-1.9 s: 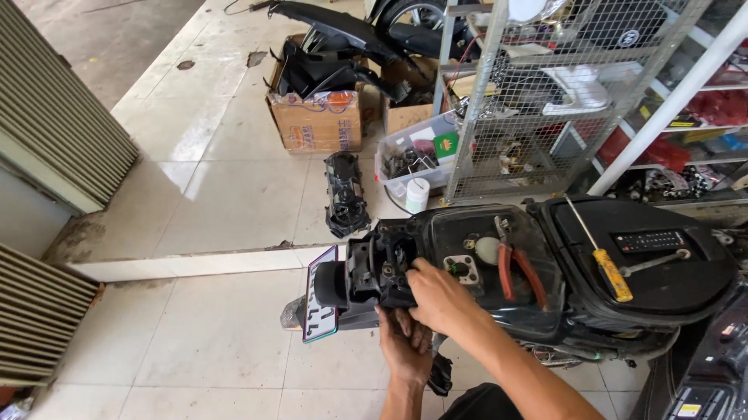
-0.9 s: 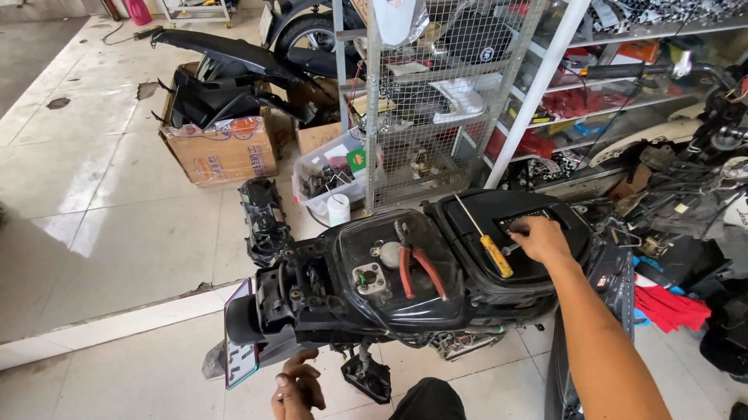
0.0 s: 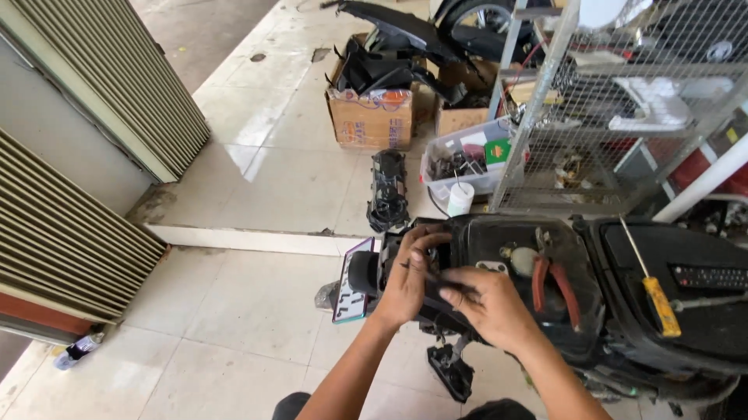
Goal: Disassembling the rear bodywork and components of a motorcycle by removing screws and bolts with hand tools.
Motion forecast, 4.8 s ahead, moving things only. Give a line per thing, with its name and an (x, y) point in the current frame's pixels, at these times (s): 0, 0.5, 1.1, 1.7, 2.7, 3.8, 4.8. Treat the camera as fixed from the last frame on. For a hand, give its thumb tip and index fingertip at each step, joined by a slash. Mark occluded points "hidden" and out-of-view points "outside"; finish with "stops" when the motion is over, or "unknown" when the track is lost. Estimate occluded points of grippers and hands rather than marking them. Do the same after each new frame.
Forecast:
left hand: (414, 245)/(449, 232) (421, 209)/(428, 209) (420, 218)/(424, 215) (425, 218)/(426, 213) (417, 233)/(418, 214) (409, 233)/(415, 221) (448, 229)/(446, 218)
right hand: (440, 289)/(434, 273) (459, 227)/(462, 231) (445, 223)/(447, 217) (447, 218)/(444, 221) (443, 207)/(434, 218) (444, 225)/(436, 222) (481, 247)/(474, 233)

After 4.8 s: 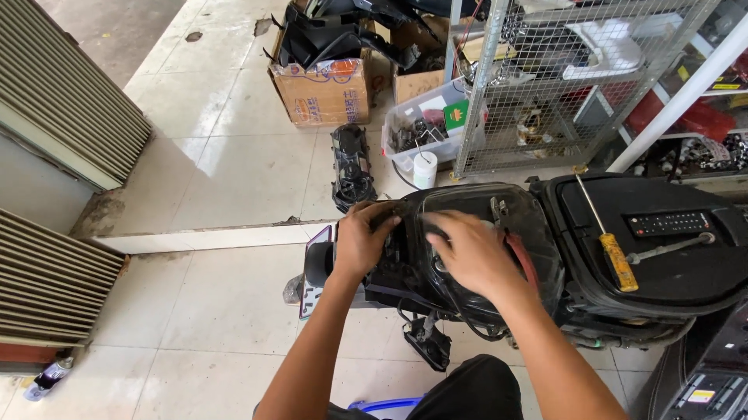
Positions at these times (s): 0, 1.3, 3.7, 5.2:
red-handled pliers: (514, 243) (441, 229) (516, 238) (516, 238)
yellow-handled screwdriver: (607, 237) (607, 237) (431, 171) (441, 243)
left hand: (398, 216)/(396, 204) (392, 214)/(392, 206) (375, 207)/(375, 189) (394, 216)/(390, 208)
right hand: (429, 235)/(424, 219) (463, 244)/(462, 230) (465, 155)/(469, 129) (508, 244)/(481, 261)

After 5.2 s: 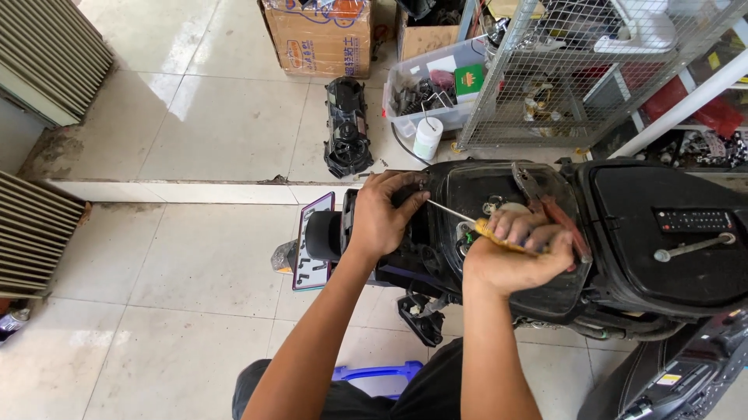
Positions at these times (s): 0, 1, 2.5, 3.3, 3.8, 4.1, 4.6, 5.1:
yellow-handled screwdriver: (482, 225) (499, 190) (524, 191) (512, 190) (510, 190) (510, 190) (515, 188) (520, 183)
right hand: (568, 234)/(530, 251) (573, 148)/(555, 176) (577, 153)/(551, 185) (573, 156)/(549, 186) (575, 156)/(549, 186) (575, 157)/(549, 187) (576, 157)/(549, 187) (580, 161)/(549, 190)

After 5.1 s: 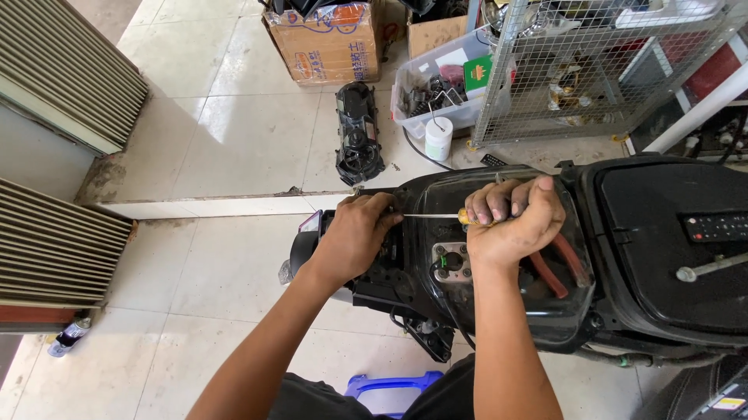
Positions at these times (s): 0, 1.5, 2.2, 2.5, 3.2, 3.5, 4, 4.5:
yellow-handled screwdriver: (463, 216) (459, 223) (457, 224) (456, 224) (459, 215) (459, 215) (459, 213) (599, 240)
left hand: (398, 214)/(396, 206) (398, 208)/(394, 197) (393, 216)/(387, 202) (396, 225)/(393, 206) (387, 212)/(395, 215) (391, 218)/(396, 218) (389, 221)/(393, 207) (386, 224)/(391, 210)
right hand: (548, 180)/(517, 214) (547, 181)/(516, 219) (545, 182)/(516, 220) (547, 181)/(517, 220) (552, 167)/(519, 202) (552, 165)/(518, 202) (551, 170)/(515, 205) (722, 296)/(653, 285)

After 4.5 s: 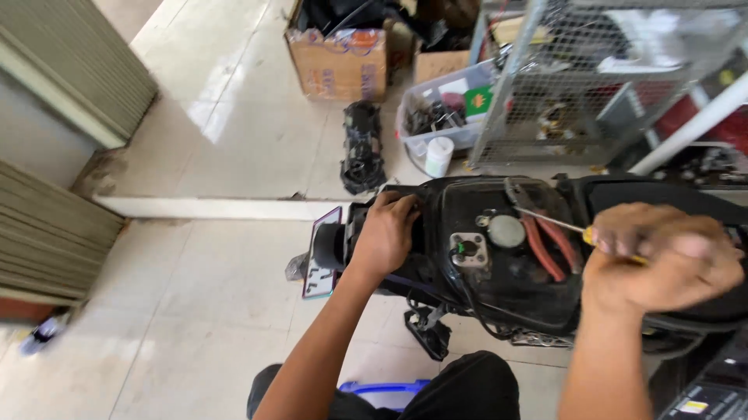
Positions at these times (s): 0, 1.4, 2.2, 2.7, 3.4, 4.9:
red-handled pliers: (535, 230) (535, 230) (541, 230) (498, 225) (543, 231) hidden
yellow-handled screwdriver: (589, 234) (636, 230) (636, 230) (636, 230) (636, 230) hidden
left hand: (415, 211)/(418, 201) (404, 216)/(416, 199) (418, 217)/(415, 209) (410, 211)/(411, 201) (412, 208)/(406, 210) (320, 249)/(321, 220)
right hand: (683, 235)/(636, 244) (654, 269)/(652, 250) (547, 251)/(561, 266) (543, 259)/(529, 231) (542, 256)/(555, 251) (396, 292)/(400, 289)

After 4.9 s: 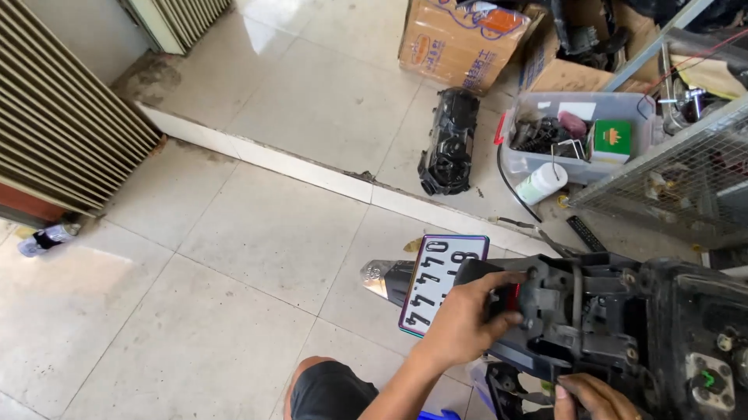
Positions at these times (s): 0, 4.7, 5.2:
left hand: (515, 320)/(522, 277) outside outside
right hand: (562, 383)/(562, 377) outside outside

